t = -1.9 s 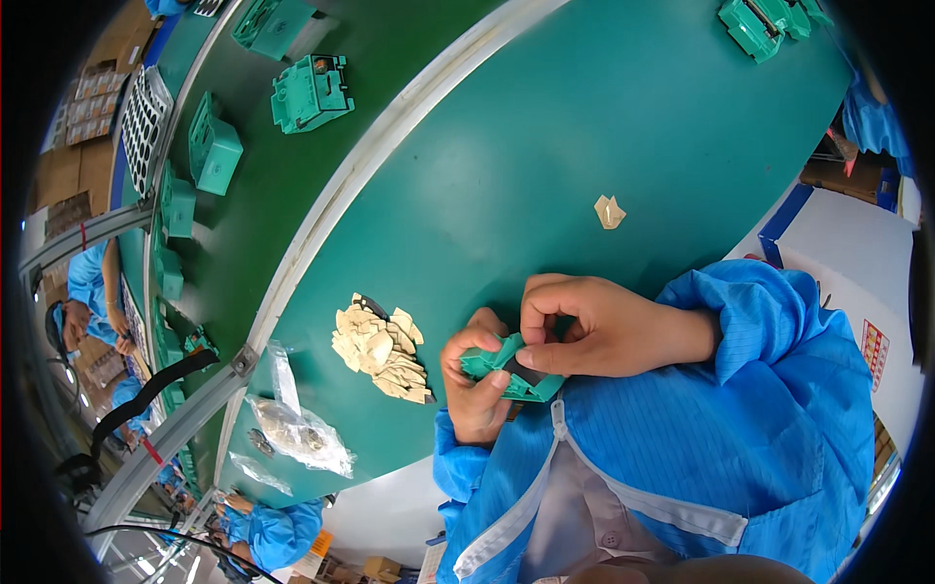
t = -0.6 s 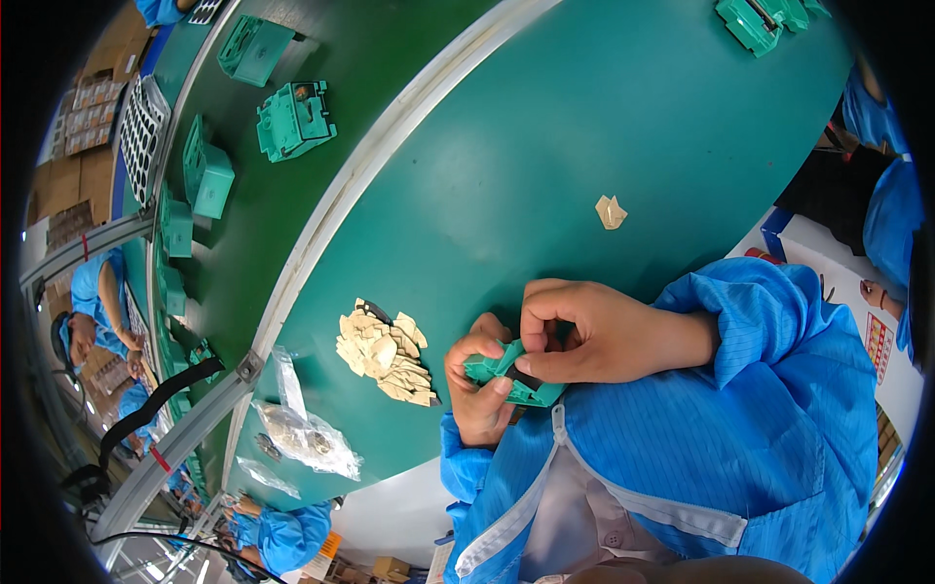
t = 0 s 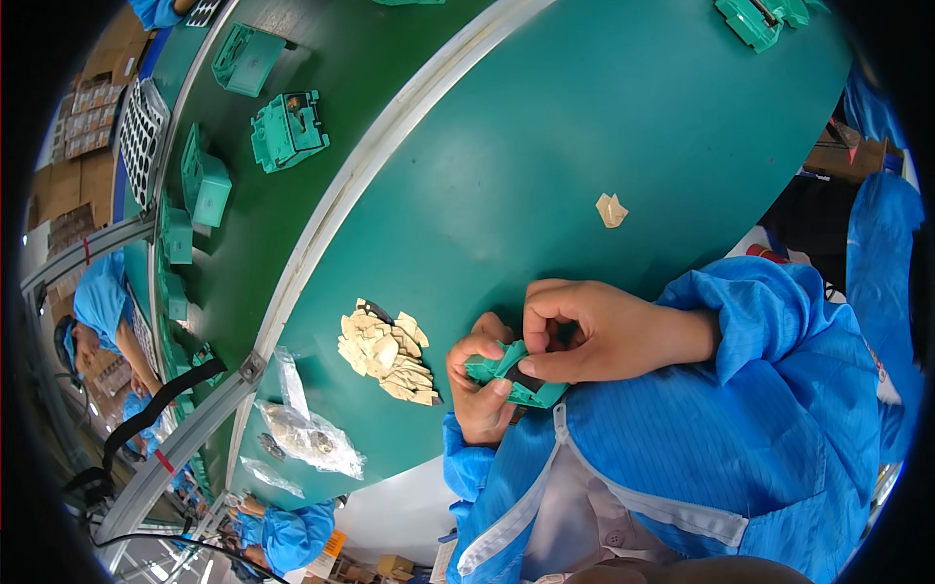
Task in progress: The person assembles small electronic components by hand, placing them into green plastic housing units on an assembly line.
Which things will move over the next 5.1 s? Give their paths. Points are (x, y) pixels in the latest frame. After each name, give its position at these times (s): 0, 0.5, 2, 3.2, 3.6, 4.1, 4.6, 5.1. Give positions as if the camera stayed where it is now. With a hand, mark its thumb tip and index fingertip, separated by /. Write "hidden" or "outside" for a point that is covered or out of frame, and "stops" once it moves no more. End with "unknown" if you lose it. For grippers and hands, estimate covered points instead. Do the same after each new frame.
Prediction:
green plastic housing: (516, 375) (517, 375) (536, 368) (532, 371) (533, 372) (535, 371) (526, 365) (279, 148)
black adhesive patch: (524, 375) (524, 375) (553, 368) (546, 372) (545, 373) (536, 371) (533, 370) (249, 140)
left hand: (508, 385)/(496, 349) (507, 387)/(496, 349) (538, 383)/(518, 350) (528, 385)/(513, 350) (526, 387)/(511, 351) (518, 386)/(505, 346) (530, 371)/(501, 312) (440, 361)/(380, 339)
right hand: (530, 371)/(543, 357) (532, 371)/(546, 360) (557, 367)/(574, 357) (544, 370)/(564, 362) (551, 366)/(564, 361) (547, 355)/(558, 326) (548, 369)/(554, 355) (274, 125)/(309, 122)

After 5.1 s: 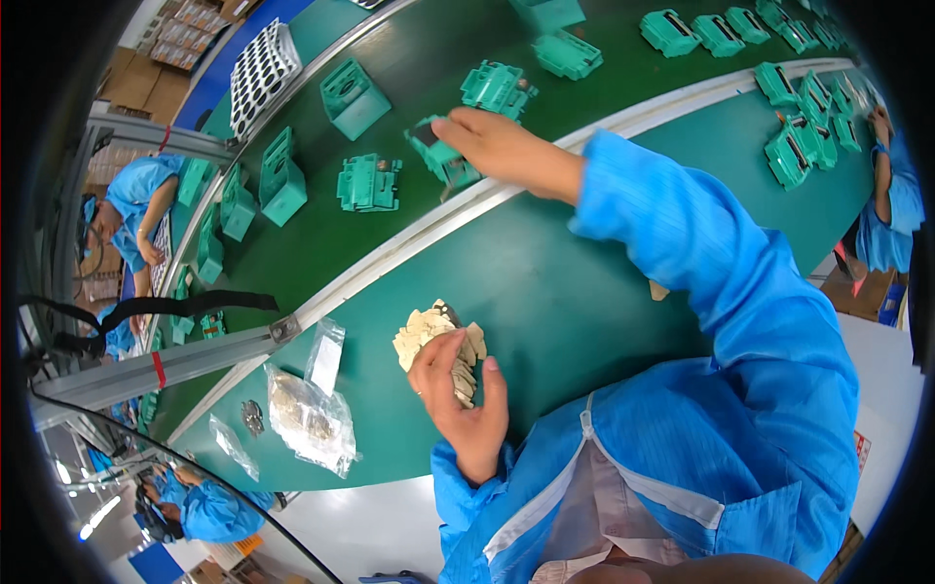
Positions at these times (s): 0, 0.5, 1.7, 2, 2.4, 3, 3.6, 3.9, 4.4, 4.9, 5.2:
green plastic housing: (443, 153) (418, 176) stops
black adhesive patch: (425, 134) (397, 162) stops
black adhesive patch: hidden hidden (565, 359) (563, 347) (562, 345) (571, 343) (569, 350) (568, 344) (560, 344) (552, 344) (569, 345)
left hand: (494, 368)/(457, 332) (481, 372)/(446, 343) (551, 373)/(538, 348) (556, 363)/(553, 349) (563, 364)/(562, 350) (567, 365)/(564, 351) (573, 366)/(572, 355) (571, 365)/(569, 352) (575, 371)/(574, 358) (556, 361)/(549, 343) (569, 363)/(564, 344)
right hand: (437, 134)/(451, 147) (519, 160)/(514, 147) (568, 356)/(566, 346) (588, 357)/(581, 344) (586, 357)/(575, 342) (588, 351)/(587, 337) (588, 361)/(586, 349) (586, 357)/(590, 348) (590, 360)/(591, 356) (603, 350)/(601, 341) (593, 356)/(589, 346)

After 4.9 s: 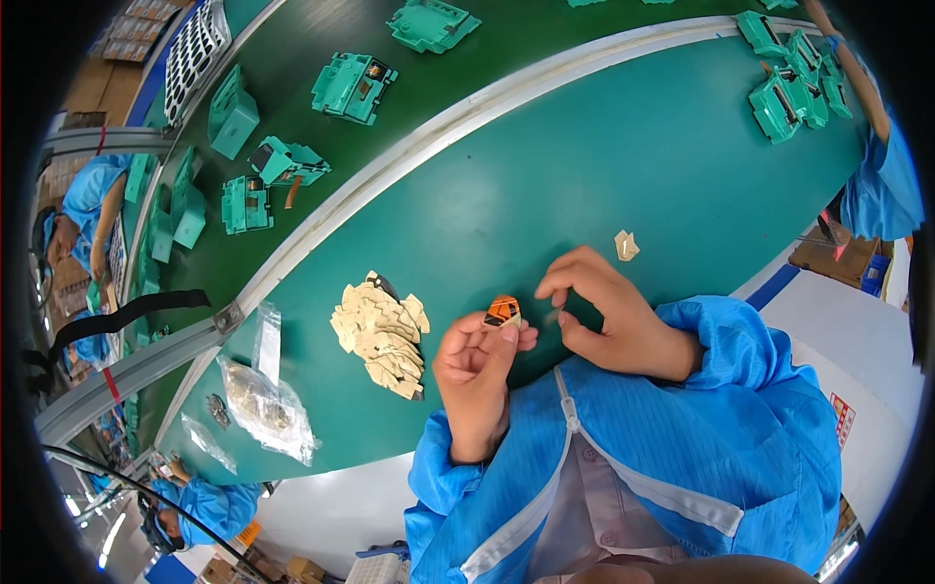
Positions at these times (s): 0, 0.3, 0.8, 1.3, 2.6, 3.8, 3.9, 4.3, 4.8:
green plastic housing: outside outside outside outside outside (546, 383) (538, 395) (543, 383) (544, 357)
black adhesive patch: (503, 311) (522, 312) (511, 303) (523, 304) (566, 320) (519, 228) (543, 219) (555, 272) (566, 333)
left hand: (508, 330)/(500, 310) (523, 332)/(516, 310) (506, 321)/(496, 307) (520, 322)/(508, 310) (547, 358)/(562, 338) (536, 349)/(515, 301) (540, 350)/(531, 314) (544, 362)/(540, 326) (555, 360)/(545, 324)
right hand: (562, 315)/(559, 305) (550, 323)/(545, 312) (554, 320)/(553, 310) (542, 319)/(546, 307) (576, 318)/(578, 311) (575, 303)/(541, 221) (576, 316)/(557, 231) (588, 349)/(602, 349) (578, 350)/(595, 340)

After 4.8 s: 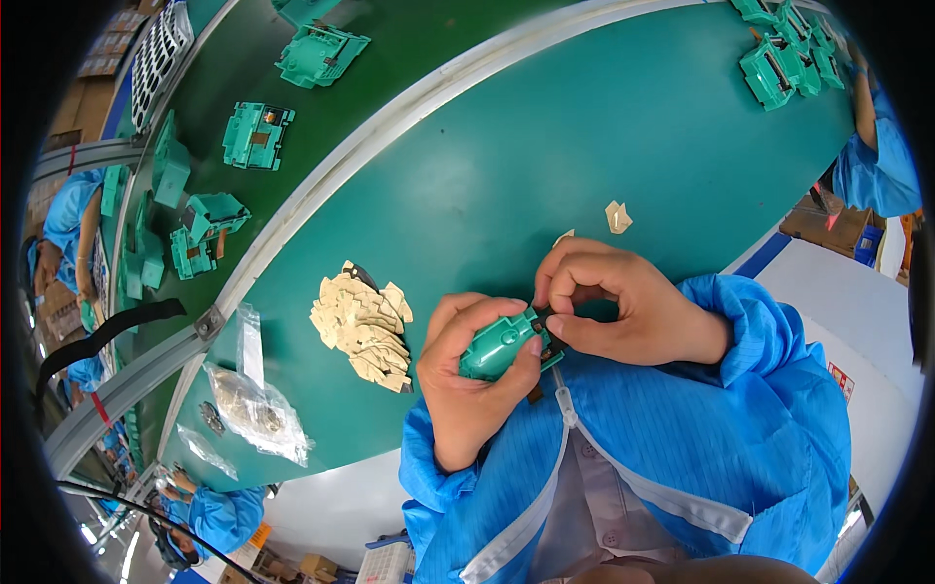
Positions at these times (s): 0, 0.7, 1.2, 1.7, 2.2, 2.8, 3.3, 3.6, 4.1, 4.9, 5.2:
green plastic housing: (510, 347) (512, 352) (529, 350) (532, 352) (531, 349) (527, 352) (524, 358) (521, 362) (521, 363) outside (345, 1)
black adhesive patch: (542, 314) (541, 333) (536, 352) (531, 359) (527, 360) (527, 357) (527, 362) (527, 363) (512, 363) outside outside
left hand: (534, 342)/(519, 306) (525, 347)/(515, 320) (512, 365)/(501, 335) (496, 372)/(488, 344) (500, 369)/(493, 341) (501, 370)/(492, 341) (499, 371)/(489, 349) (496, 373)/(485, 352) (485, 375)/(476, 349) (382, 311)/(350, 294) (386, 331)/(355, 318)
right hand: (556, 331)/(573, 319) (546, 331)/(558, 323) (537, 349)/(542, 343) (531, 352)/(538, 353) (526, 355)/(538, 350) (535, 354)/(540, 346) (536, 357)/(542, 349) (534, 357)/(541, 349) (538, 325)/(539, 348) outside outside

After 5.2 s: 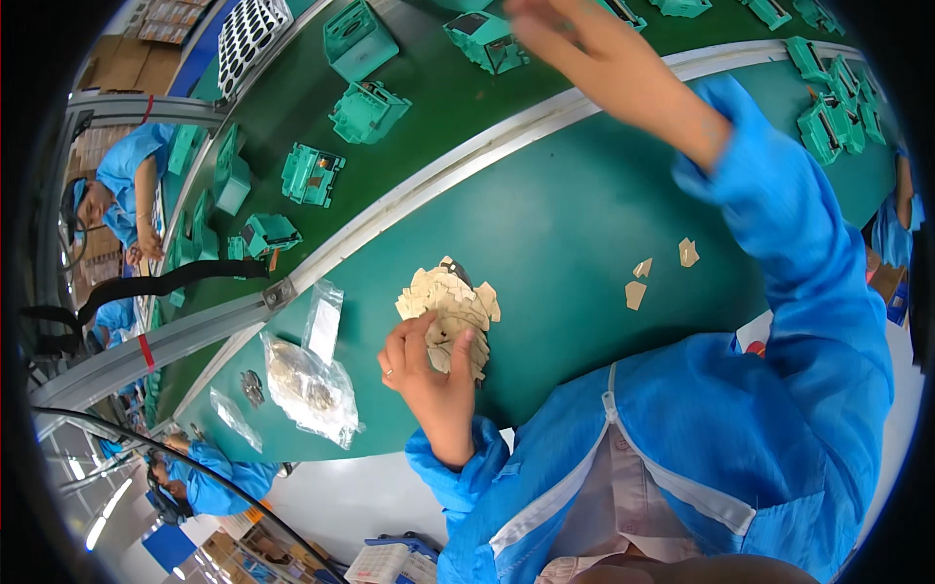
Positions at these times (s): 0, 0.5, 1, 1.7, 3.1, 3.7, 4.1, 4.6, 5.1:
green plastic housing: (627, 32) (627, 32) (627, 32) (627, 32) (627, 32) (627, 32) (627, 32) (555, 42) (638, 374)
black adhesive patch: hidden (428, 327) (579, 313) (579, 320) (596, 302) (636, 354) (595, 188) outside (632, 237)
wide beige backing paper: hidden hidden hidden (611, 295) (669, 284) stops
small beige backing paper: hidden hidden hidden (565, 334) (575, 284) (586, 284) stops
left hand: (458, 330)/(432, 315) (427, 339)/(415, 334) (575, 333)/(568, 314) (577, 334)/(570, 317) (589, 317)/(578, 301) (613, 351)/(587, 308) (569, 310)/(556, 275) (589, 315)/(564, 272) (616, 353)/(606, 310)
right hand: (527, 33)/(524, 20) (618, 315)/(608, 302) (605, 331)/(599, 313) (632, 296)/(635, 285) (616, 307)/(622, 291) (639, 343)/(628, 336) (638, 179)/(628, 160) (550, 76)/outside (648, 319)/(644, 240)

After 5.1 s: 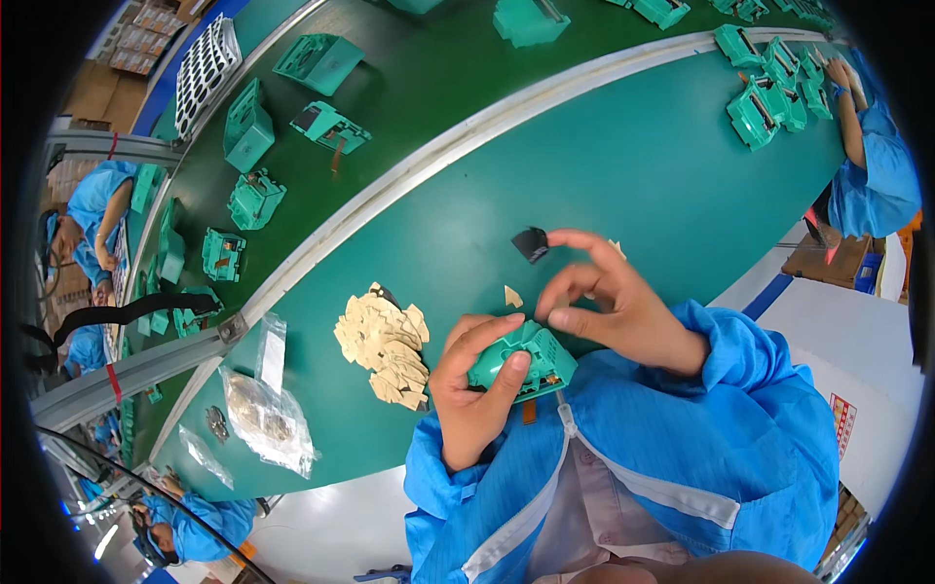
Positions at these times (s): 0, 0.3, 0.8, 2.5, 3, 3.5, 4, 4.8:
green plastic housing: (523, 362) (524, 358) (529, 356) (562, 334) (565, 335) (565, 332) (573, 322) (571, 315)
black adhesive patch: (530, 244) (540, 283) (555, 349) (568, 354) (563, 356) (563, 351) (571, 338) (569, 337)
left hand: (526, 354)/(512, 315) (534, 357)/(523, 323) (545, 365)/(533, 326) (549, 359)/(539, 332) (539, 361)/(534, 334) (542, 360)/(536, 331) (550, 350)/(540, 325) (550, 350)/(539, 323)
right hand: (555, 318)/(545, 246) (572, 341)/(581, 335) (567, 359)/(583, 345) (574, 344)/(578, 341) (564, 348)/(572, 346) (566, 345)/(576, 341) (579, 336)/(583, 332) (574, 333)/(579, 319)

